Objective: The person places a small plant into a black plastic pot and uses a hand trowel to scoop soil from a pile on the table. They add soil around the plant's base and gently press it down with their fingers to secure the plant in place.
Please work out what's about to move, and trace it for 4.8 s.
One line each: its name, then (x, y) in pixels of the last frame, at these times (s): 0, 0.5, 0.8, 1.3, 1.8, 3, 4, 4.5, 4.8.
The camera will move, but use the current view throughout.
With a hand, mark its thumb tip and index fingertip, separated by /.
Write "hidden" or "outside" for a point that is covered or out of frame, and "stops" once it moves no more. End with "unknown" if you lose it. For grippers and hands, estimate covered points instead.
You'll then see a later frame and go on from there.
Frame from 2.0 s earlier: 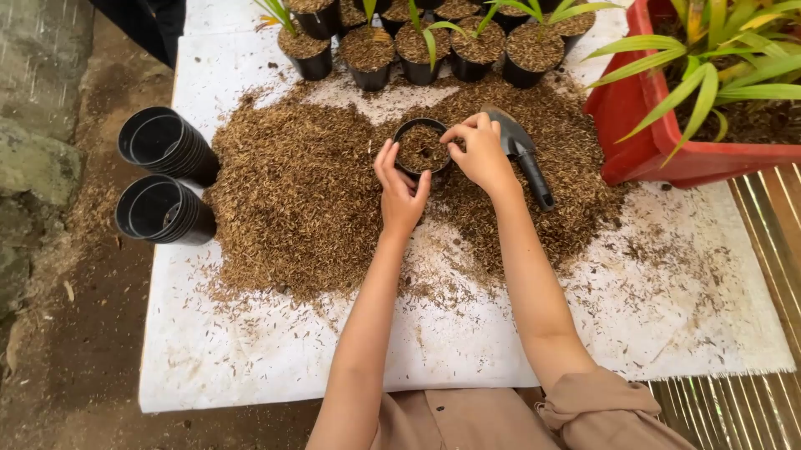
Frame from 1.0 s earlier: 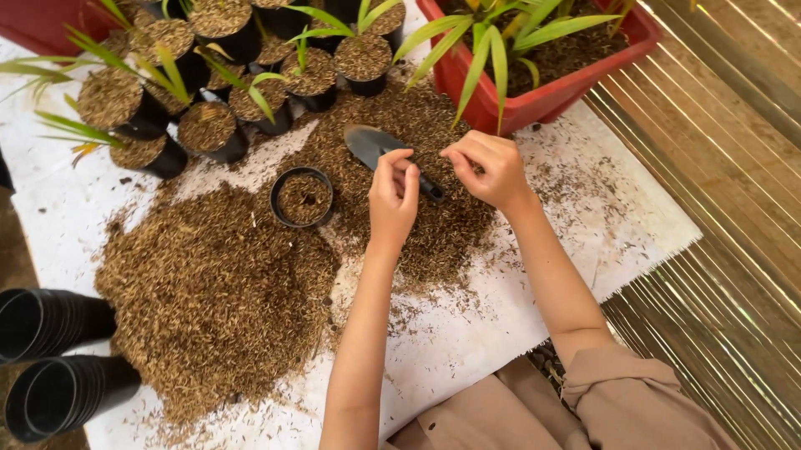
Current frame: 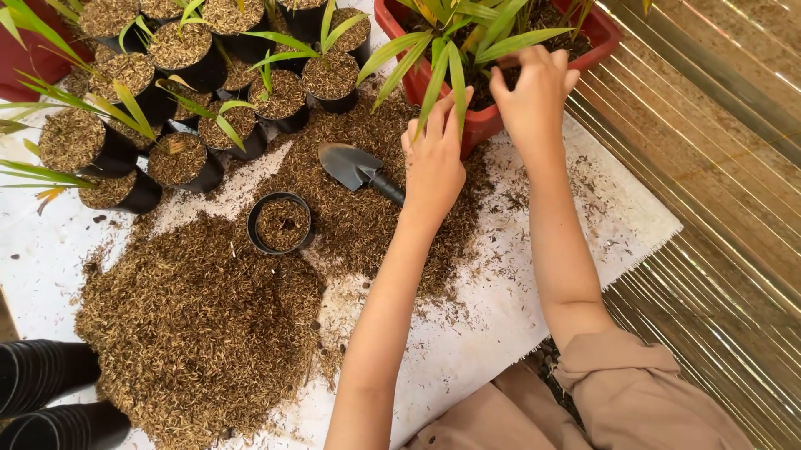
small green seedling: hidden hidden hidden hidden (567, 50) (279, 236) (309, 224) (270, 213) (258, 217)
left hand: (435, 150)/(465, 92) (448, 120)/(475, 78) (443, 111)/(485, 66) (447, 114)/(475, 61) (436, 133)/(458, 71) (296, 270)/(286, 257) (285, 279)/(254, 266) (284, 286)/(263, 270) (282, 287)/(264, 271)
right hand: (493, 67)/(502, 65) (485, 73)/(484, 75) (493, 70)/(490, 82) (519, 41)/(517, 49) (546, 55)/(538, 49) (296, 243)/(292, 245) (297, 234)/(300, 223) (280, 216)/(275, 214) (282, 223)/(273, 215)

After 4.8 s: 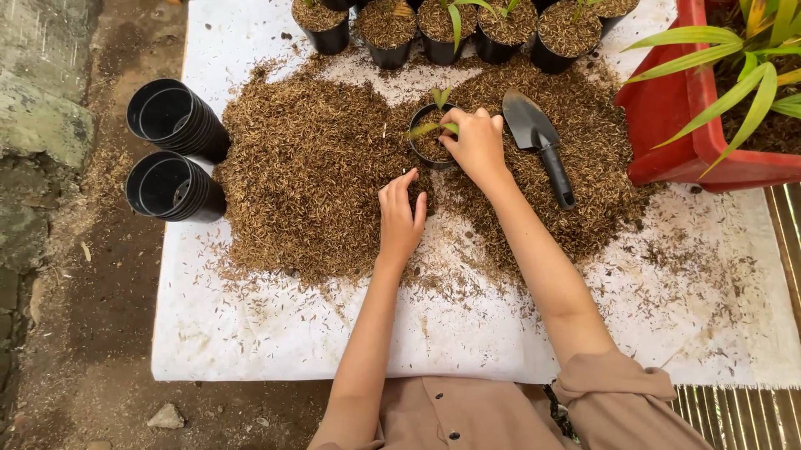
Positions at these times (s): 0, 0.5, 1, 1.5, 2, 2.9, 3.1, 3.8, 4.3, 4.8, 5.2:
black plastic pot with soil: (432, 136) (432, 136) (432, 136) (432, 136) (432, 136) (432, 136) (432, 136) (443, 146) (445, 156) stops
small green seedling: (437, 121) (417, 130) (432, 118) (436, 120) (424, 129) (425, 130) (425, 130) (428, 135) (427, 141) (428, 147) (431, 147)
left hand: (423, 194)/(416, 172) (422, 196)/(417, 173) (422, 195)/(417, 173) (422, 195)/(417, 172) (421, 195)/(418, 173) (423, 192)/(417, 169) (426, 179)/(412, 157) (456, 173)/(412, 129) (447, 183)/(418, 140) (450, 188)/(425, 147) (451, 187)/(425, 147)
right hand: (446, 139)/(444, 127) (446, 135)/(439, 126) (438, 130)/(436, 123) (441, 131)/(442, 126) (444, 138)/(444, 121) (482, 151)/(470, 115) (480, 154)/(469, 117) (486, 159)/(481, 115) (496, 169)/(480, 132) (498, 176)/(458, 167) (493, 178)/(455, 178)

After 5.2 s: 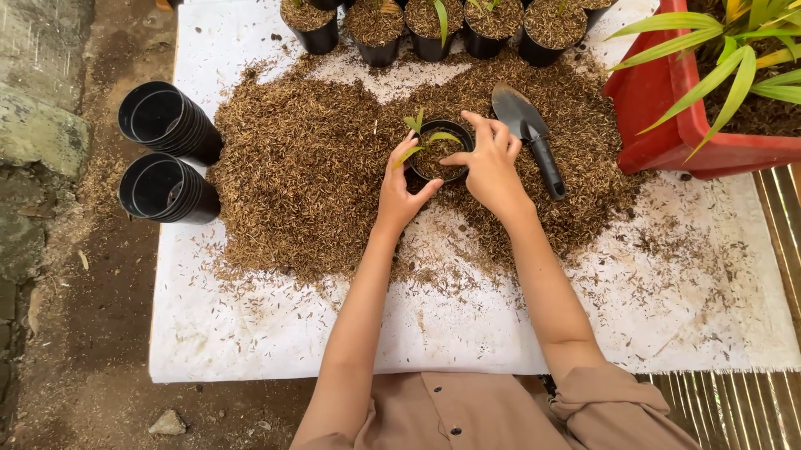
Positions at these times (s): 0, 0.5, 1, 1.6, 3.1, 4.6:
small green seedling: (422, 140) (419, 137) (445, 145) (450, 148) (447, 144) (447, 142)
black hand trowel: (529, 134) (529, 134) (529, 134) (525, 127) (545, 134) (553, 116)
left hand: (443, 180)/(416, 140) (446, 179)/(417, 144) (441, 175)/(435, 150) (440, 174)/(436, 148) (435, 169)/(418, 144) (434, 169)/(417, 144)
right hand: (485, 169)/(447, 171) (425, 149)/(428, 146) (453, 147)/(453, 147) (527, 144)/(527, 123) (571, 173)/(551, 135) (562, 134)/(558, 114)

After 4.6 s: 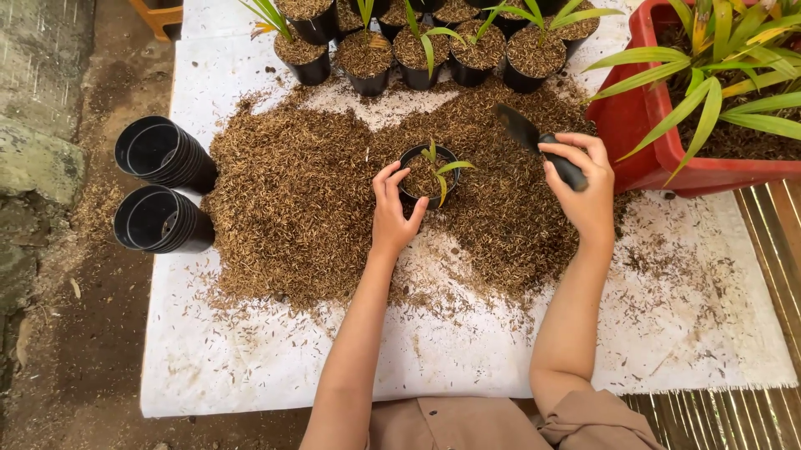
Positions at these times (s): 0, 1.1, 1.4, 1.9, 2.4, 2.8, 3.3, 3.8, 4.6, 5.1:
black hand trowel: (539, 144) (527, 154) (559, 139) (541, 137) (504, 118) (492, 143) (535, 169) (574, 140) (561, 156) (565, 162)
right hand: (548, 161)/(543, 142) (541, 198)/(520, 187) (566, 176)/(551, 162) (546, 170)/(532, 159) (512, 144)/(495, 133) (506, 178)/(497, 176) (546, 207)/(540, 205) (578, 163)/(578, 153) (579, 164)/(570, 163) (587, 162)/(572, 163)

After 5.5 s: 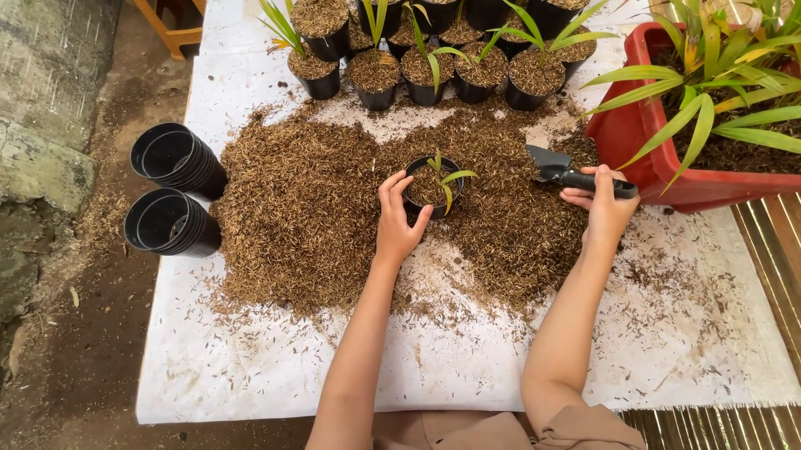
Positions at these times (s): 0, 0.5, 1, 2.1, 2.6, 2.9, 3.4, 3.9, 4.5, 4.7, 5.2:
small green seedling: (444, 177) (444, 179) (443, 182) (422, 167) (423, 170) (424, 172) (424, 173) (424, 173) (428, 175) (431, 178) (433, 171)
black hand trowel: (569, 175) (555, 166) (534, 169) (509, 164) (494, 164) (501, 158) (514, 164) (545, 166) (566, 163) (561, 178) (555, 167)
left hand: (431, 203)/(412, 179) (430, 204)/(419, 180) (426, 206)/(429, 189) (419, 174)/(416, 177) (420, 176)/(416, 178) (425, 179)/(416, 175) (448, 203)/(404, 174) (430, 208)/(409, 171) (405, 202)/(398, 159) (401, 188)/(396, 152) (444, 204)/(394, 172)
right hand: (601, 170)/(583, 172) (590, 162)/(572, 165) (570, 160)/(551, 166) (538, 163)/(524, 166) (523, 171)/(511, 171) (534, 170)/(523, 169) (553, 172)/(542, 174) (575, 176)/(564, 177) (582, 173)/(571, 171) (590, 181)/(573, 178) (596, 169)/(580, 171)

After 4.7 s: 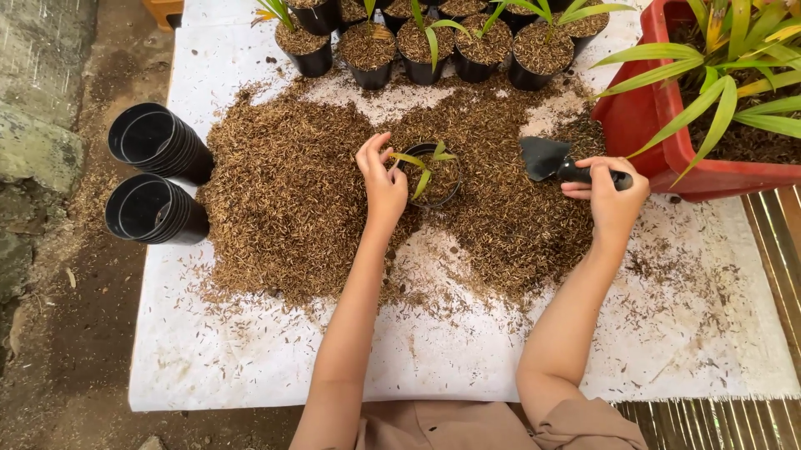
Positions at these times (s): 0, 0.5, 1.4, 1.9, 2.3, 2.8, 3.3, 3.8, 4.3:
black plastic pot with soil: (431, 175) (428, 172) (423, 162) stops
small green seedling: (427, 164) (429, 157) (424, 146) (425, 149) (423, 147) (423, 149) stops
black hand trowel: (564, 166) (559, 154) (509, 148) (501, 139) (529, 148) (555, 153) (588, 140) (556, 153) (561, 161)
left hand: (396, 174)/(390, 137) (440, 194)/(388, 158) (415, 181)/(388, 152) (430, 188)/(394, 159) (428, 186)/(404, 176) (420, 185)/(400, 186) (423, 189)/(401, 166) (402, 184)/(394, 157) (429, 191)/(391, 156)
right hand: (595, 170)/(578, 166) (602, 157)/(585, 158) (543, 153)/(530, 156) (534, 155)/(521, 156) (560, 158)/(548, 160) (587, 165)/(573, 163) (598, 156)/(589, 152) (585, 164)/(570, 162) (607, 165)/(590, 168)

